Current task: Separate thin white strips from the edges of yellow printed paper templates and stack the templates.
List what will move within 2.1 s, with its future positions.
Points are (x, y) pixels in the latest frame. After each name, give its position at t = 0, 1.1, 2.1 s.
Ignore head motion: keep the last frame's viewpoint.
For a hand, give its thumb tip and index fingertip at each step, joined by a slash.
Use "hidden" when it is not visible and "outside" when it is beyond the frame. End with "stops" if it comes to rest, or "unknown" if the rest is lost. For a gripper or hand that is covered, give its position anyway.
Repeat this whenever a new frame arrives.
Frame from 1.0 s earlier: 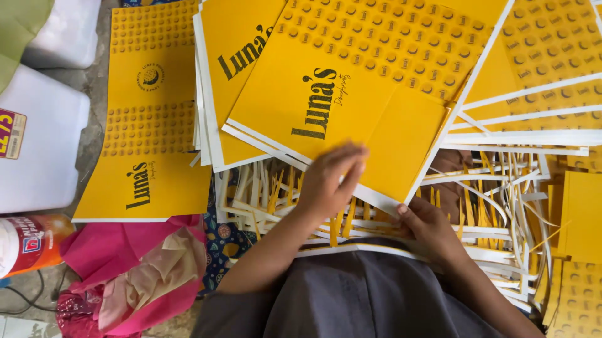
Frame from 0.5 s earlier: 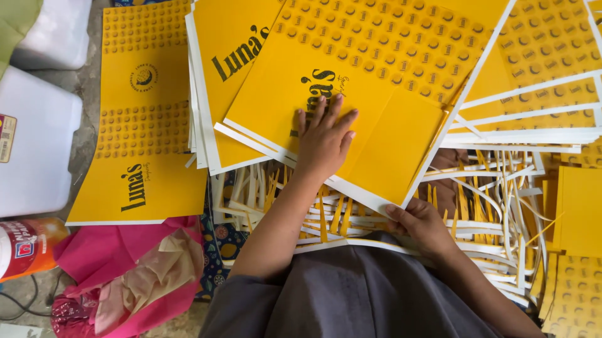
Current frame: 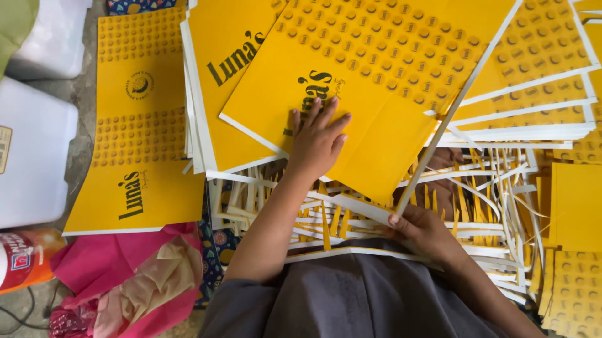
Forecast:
yellow Luna's paper template: (380, 49) (390, 79) (389, 117)
thin white edge strip: (426, 157) (389, 185) (394, 228)
left hand: (344, 135)/(350, 116) (314, 110)/(312, 110) (351, 138)/(350, 103)
right hand: (385, 219)/(384, 223) (415, 189)/(412, 187) (437, 235)/(434, 233)

